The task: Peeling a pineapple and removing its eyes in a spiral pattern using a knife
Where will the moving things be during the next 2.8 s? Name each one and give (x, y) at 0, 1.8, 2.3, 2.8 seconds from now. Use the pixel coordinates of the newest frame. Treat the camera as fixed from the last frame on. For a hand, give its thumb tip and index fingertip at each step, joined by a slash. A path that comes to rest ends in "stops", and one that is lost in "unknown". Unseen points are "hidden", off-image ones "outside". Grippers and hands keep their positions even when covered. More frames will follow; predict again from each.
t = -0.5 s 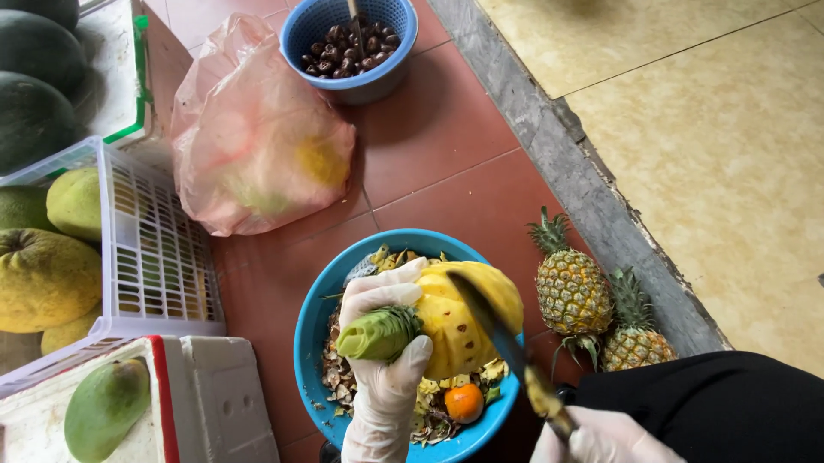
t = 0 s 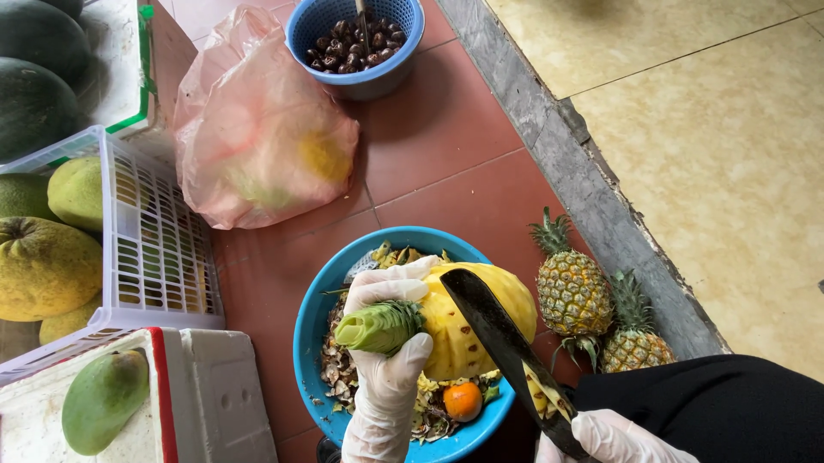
peeled yellow pineapple: (453, 324) (373, 279) (347, 278) (348, 289)
knife with dark blade: (510, 355) hidden (490, 334) (598, 367)
left hand: (425, 338)/(416, 294) (316, 286)/(306, 271) (290, 287)/(292, 274) (288, 296)/(287, 284)

